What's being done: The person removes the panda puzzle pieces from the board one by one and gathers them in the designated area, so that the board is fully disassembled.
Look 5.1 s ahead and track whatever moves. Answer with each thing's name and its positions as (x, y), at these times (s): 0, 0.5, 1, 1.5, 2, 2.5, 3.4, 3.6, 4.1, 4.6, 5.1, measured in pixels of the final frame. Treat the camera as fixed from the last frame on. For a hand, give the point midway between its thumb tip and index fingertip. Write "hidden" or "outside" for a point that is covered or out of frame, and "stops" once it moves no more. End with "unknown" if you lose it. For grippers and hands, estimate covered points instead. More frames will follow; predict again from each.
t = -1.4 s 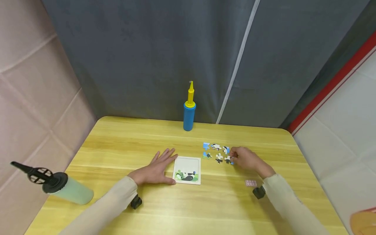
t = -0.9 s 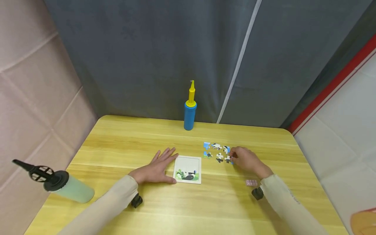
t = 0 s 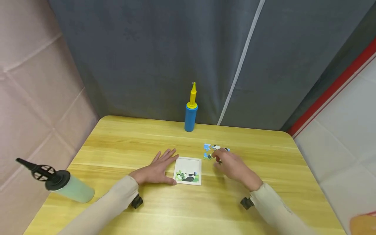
green foliage puzzle piece: (180, 176) (180, 176) (180, 174) (181, 174) (182, 172) (192, 169) (209, 171) stops
right hand: (214, 163) (182, 175) (178, 179) (178, 178) (178, 174) (192, 168) (209, 169) (208, 168) (193, 175) (188, 178) (188, 180)

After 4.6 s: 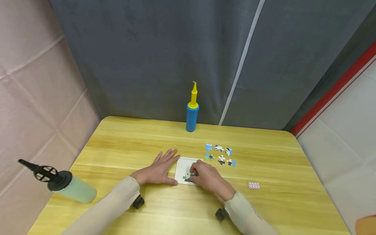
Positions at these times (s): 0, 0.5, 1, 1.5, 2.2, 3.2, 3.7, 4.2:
black and green panda puzzle piece: (189, 178) (188, 177) (188, 177) (189, 175) (220, 172) (221, 173) hidden hidden
right hand: (189, 179) (189, 180) (190, 179) (191, 176) (224, 173) (224, 172) (210, 171) (195, 179)

